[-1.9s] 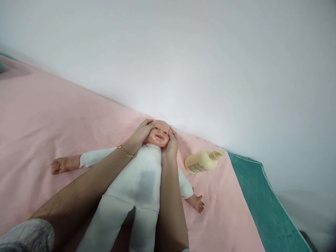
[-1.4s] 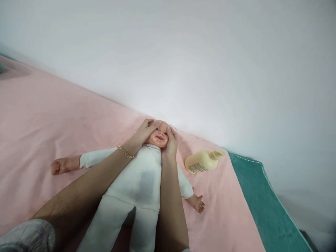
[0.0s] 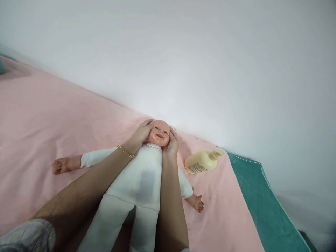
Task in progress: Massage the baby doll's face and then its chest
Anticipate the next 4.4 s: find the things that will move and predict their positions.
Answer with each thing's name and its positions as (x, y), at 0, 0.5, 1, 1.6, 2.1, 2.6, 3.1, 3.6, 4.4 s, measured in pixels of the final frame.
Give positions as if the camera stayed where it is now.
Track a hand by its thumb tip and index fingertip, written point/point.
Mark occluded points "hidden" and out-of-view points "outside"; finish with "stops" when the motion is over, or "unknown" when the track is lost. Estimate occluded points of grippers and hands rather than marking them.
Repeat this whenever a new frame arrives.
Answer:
left hand: (157, 121)/(158, 122) (153, 121)/(154, 123) (156, 137)/(148, 122) (157, 139)/(151, 121) (155, 135)/(151, 121) (157, 137)/(153, 122) (156, 137)/(152, 121) (152, 131)/(150, 121) (157, 139)/(153, 122)
right hand: (169, 132)/(170, 127) (172, 131)/(168, 129) (158, 143)/(170, 131) (159, 141)/(171, 131) (166, 139)/(170, 132) (161, 141)/(170, 131) (163, 139)/(170, 131) unknown

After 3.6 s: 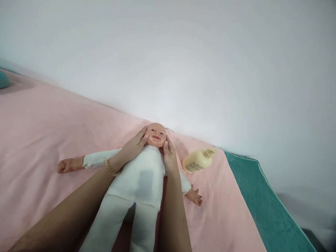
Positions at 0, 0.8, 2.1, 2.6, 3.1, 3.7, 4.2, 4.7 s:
left hand: (148, 134)/(147, 124) (154, 140)/(149, 125) (154, 141)/(148, 125) (150, 136)/(146, 125) (150, 134)/(147, 125) (154, 142)/(150, 126) (150, 136)/(147, 125) (151, 135)/(148, 125)

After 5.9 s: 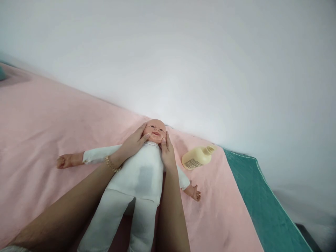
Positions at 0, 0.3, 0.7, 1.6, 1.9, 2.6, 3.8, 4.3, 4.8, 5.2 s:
left hand: (150, 131)/(148, 121) (150, 130)/(148, 122) (154, 138)/(151, 123) (149, 129)/(149, 122) (147, 128)/(147, 122) (155, 129)/(154, 129) (214, 141)/(211, 136) unknown
right hand: (164, 137)/(167, 130) (164, 136)/(167, 130) (156, 138)/(167, 130) (164, 137)/(167, 130) (167, 136)/(167, 130) (215, 155)/(209, 142) (211, 156)/(220, 141) (193, 151)/(194, 130) (154, 161)/(154, 136) (123, 177)/(121, 155)

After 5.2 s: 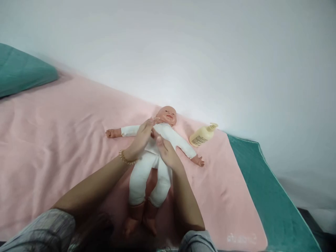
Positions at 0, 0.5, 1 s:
left hand: (154, 118)/(161, 121) (162, 131)/(162, 142) (168, 149)/(173, 147)
right hand: (155, 136)/(150, 128) (166, 136)/(167, 127) (173, 137)/(173, 130)

